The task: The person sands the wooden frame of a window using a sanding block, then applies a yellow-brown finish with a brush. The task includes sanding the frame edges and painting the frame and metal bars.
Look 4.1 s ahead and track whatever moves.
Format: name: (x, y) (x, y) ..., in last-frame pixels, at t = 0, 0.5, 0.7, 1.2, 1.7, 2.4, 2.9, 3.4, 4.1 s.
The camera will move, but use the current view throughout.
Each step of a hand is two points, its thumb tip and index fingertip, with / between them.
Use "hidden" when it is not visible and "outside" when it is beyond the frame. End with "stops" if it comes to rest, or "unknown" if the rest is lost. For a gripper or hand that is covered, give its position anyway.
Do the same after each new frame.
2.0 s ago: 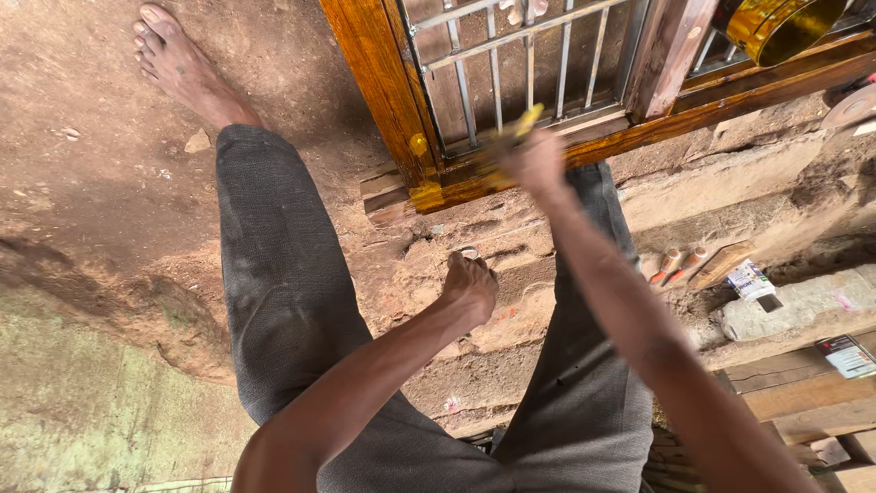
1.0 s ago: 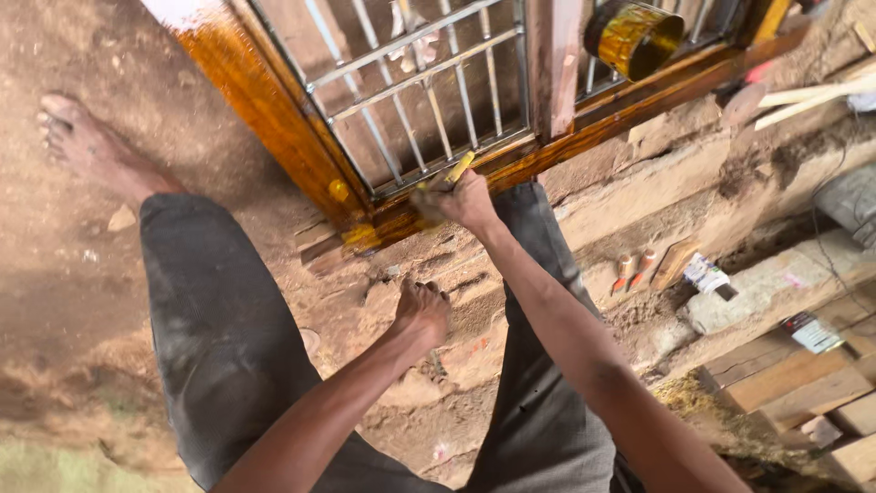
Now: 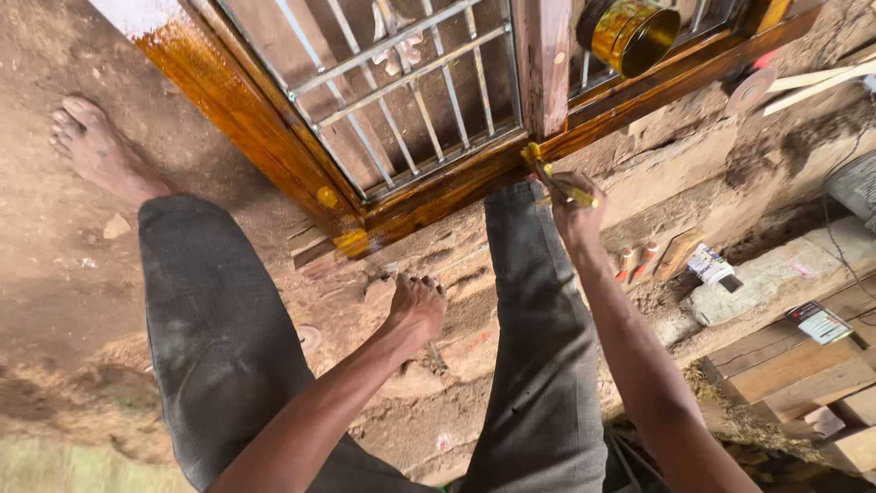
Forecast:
paintbrush with yellow handle: (554, 178) (543, 176) (575, 180) (535, 114) (537, 114) (518, 114) (513, 124) (463, 147) (431, 161)
left hand: (422, 318)/(432, 307) (424, 316)/(435, 304) (427, 308)/(441, 290) (429, 308)/(441, 280) (425, 309)/(444, 275) (434, 310)/(442, 277) (434, 309)/(440, 282) (435, 301)/(449, 270) (441, 300)/(441, 283)
right hand: (555, 177)/(552, 177) (542, 176)/(538, 179) (560, 173)/(563, 175) (541, 119)/(546, 119) (528, 133)/(547, 123) (517, 124)/(534, 126) (511, 125)/(523, 136) (453, 155)/(455, 157) (425, 180)/(438, 172)

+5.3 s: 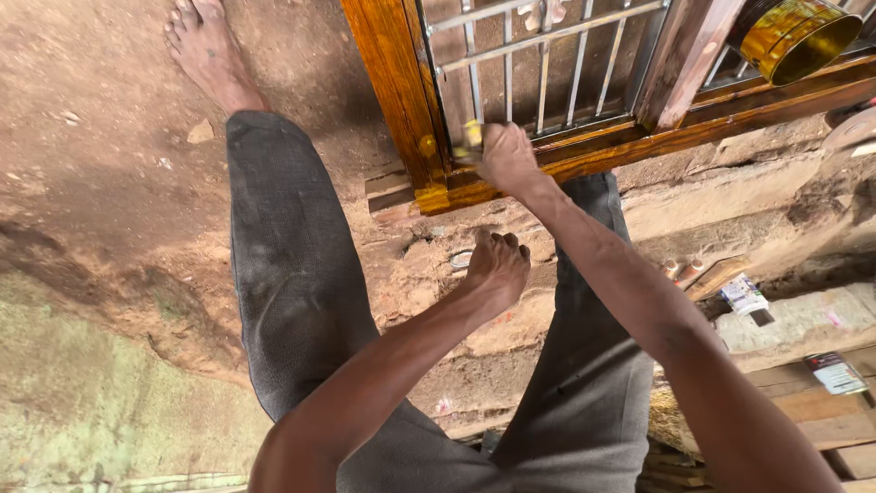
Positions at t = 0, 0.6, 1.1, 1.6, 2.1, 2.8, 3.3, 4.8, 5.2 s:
paintbrush with yellow handle: (471, 142) (485, 203) (522, 189) (471, 191) (540, 174) (490, 177) (592, 145) (591, 207) (649, 167)
left hand: (505, 273)/(508, 250) (506, 276)/(498, 275) (487, 314)/(483, 311) (478, 313)/(474, 311) (469, 301)/(463, 298) (477, 303)/(471, 299) (469, 310)/(464, 305) (414, 284)/(419, 283) (423, 288)/(425, 284)
right hand: (469, 153)/(472, 150) (486, 194)/(472, 191) (523, 195)/(521, 178) (477, 196)/(471, 190) (539, 170)/(539, 172) (488, 171)/(488, 174) (579, 134)/(575, 137) (584, 206)/(577, 213) (661, 183)/(657, 172)

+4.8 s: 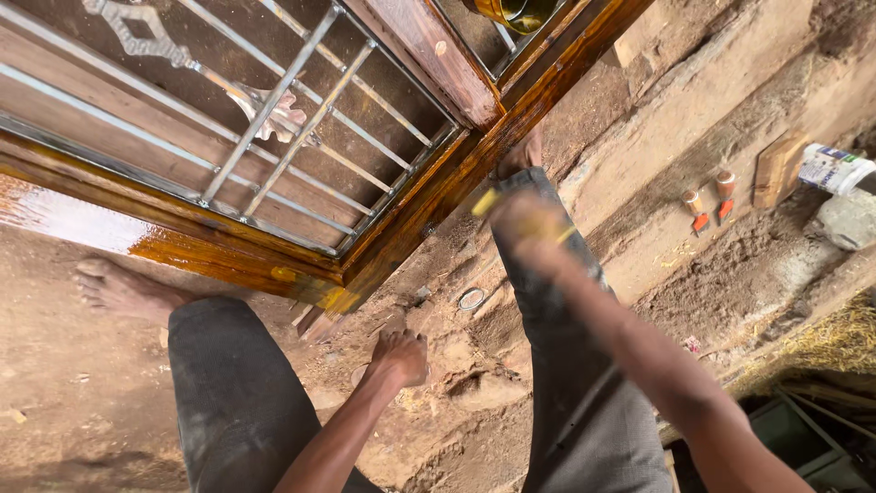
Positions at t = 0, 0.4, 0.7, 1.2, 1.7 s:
paintbrush with yellow handle: (513, 212) (547, 141) (618, 88) outside (608, 15)
left hand: (404, 364)/(416, 357) (409, 367)/(417, 358) (407, 363)/(419, 350) (407, 367)/(419, 357) (413, 364)/(427, 334)
right hand: (504, 217)/(506, 224) (569, 149)/(559, 140) (604, 99)/(617, 86) outside outside

